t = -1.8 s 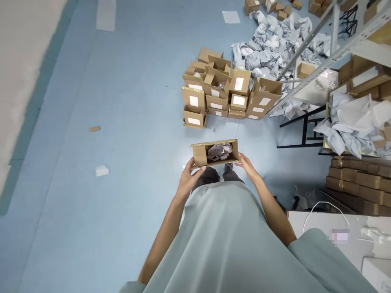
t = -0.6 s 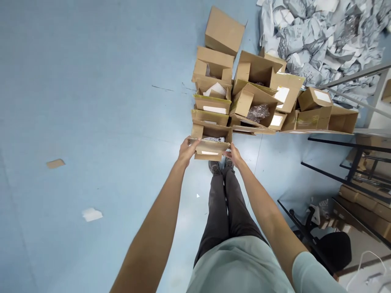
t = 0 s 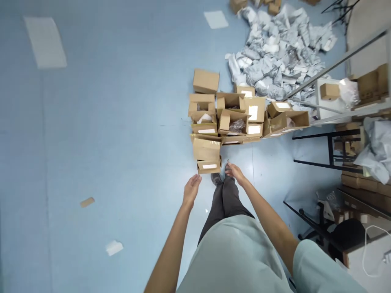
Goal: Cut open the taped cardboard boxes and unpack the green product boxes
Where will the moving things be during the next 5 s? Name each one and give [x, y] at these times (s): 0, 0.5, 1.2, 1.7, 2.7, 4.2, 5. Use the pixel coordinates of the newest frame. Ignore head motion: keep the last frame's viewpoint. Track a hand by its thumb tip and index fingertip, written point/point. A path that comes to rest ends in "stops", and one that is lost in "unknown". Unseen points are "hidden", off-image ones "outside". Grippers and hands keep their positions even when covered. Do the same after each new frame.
left hand: [201, 176]/[199, 174] [273, 240]/[258, 227] outside outside outside outside outside
right hand: [228, 163]/[226, 165] [277, 225]/[269, 211] outside outside outside outside outside

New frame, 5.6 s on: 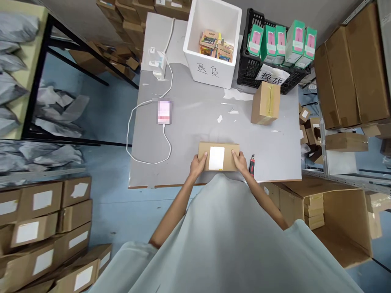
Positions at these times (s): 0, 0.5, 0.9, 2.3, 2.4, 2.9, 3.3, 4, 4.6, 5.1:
right hand: [232, 151]/[235, 153] [236, 150]/[236, 152] [236, 151]/[237, 154] [228, 169]/[233, 155] [230, 170]/[233, 157] [234, 157]/[236, 166] [240, 160]/[238, 159] [236, 168]/[234, 162] unknown

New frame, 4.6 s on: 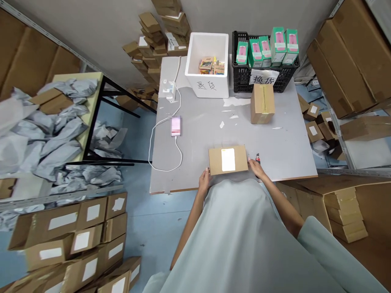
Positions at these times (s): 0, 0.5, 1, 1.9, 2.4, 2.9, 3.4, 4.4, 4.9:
taped cardboard box with white label: [228, 160] [229, 160] [226, 163] [226, 163] [226, 159] [231, 160] [237, 157] [233, 151] [225, 152]
left hand: [207, 167]/[211, 168] [207, 168]/[214, 169] [207, 164]/[207, 165] [216, 176]/[214, 170] [213, 165]/[212, 167] unknown

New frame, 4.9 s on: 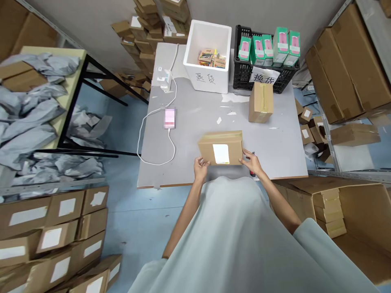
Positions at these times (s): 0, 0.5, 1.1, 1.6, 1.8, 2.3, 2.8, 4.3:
taped cardboard box with white label: [221, 149] [222, 156] [226, 154] [221, 154] [218, 158] [231, 158] [229, 158] [216, 158]
cardboard box with yellow tape: [261, 103] [261, 103] [261, 103] [261, 103] [261, 103] [261, 103] [261, 103] [280, 105]
left hand: [210, 161]/[204, 158] [201, 166]/[202, 163] [207, 157]/[209, 159] [208, 156]/[206, 153] [204, 158]/[202, 156] [213, 158]/[214, 161] [212, 158]/[211, 159] [249, 144]/[248, 135]

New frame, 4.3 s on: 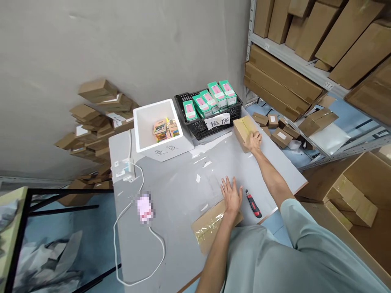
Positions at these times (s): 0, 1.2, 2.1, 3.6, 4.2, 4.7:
taped cardboard box with white label: [214, 225] [226, 211] [222, 213] [223, 209] [230, 204] [230, 205]
red and black utility knife: [253, 203] [245, 190] [211, 227] hidden [260, 187] [261, 187]
left hand: [239, 186]/[234, 177] [227, 229]/[204, 217] [224, 229]/[209, 209] [225, 223]/[205, 210] [219, 207]/[209, 207] [219, 208]/[210, 209]
right hand: [243, 143]/[252, 132] [248, 187]/[246, 186] [215, 221]/[221, 212] unknown

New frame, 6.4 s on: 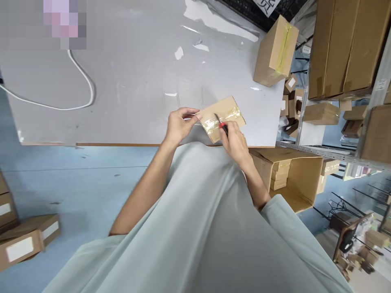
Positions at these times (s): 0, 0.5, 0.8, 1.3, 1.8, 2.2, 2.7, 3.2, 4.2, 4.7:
red and black utility knife: [222, 126] [211, 132] [210, 132] [209, 130] [227, 127] [241, 124] [245, 129] [243, 120] hidden hidden
left hand: [201, 116]/[198, 113] [202, 116]/[200, 112] [203, 115]/[200, 113] [203, 115]/[200, 113] [201, 115]/[201, 113] [203, 111]/[200, 110] [238, 124]/[239, 114] [237, 124]/[239, 113] [238, 125]/[240, 119] [236, 126]/[238, 121]
right hand: [223, 129]/[220, 125] [211, 133]/[209, 132] stops

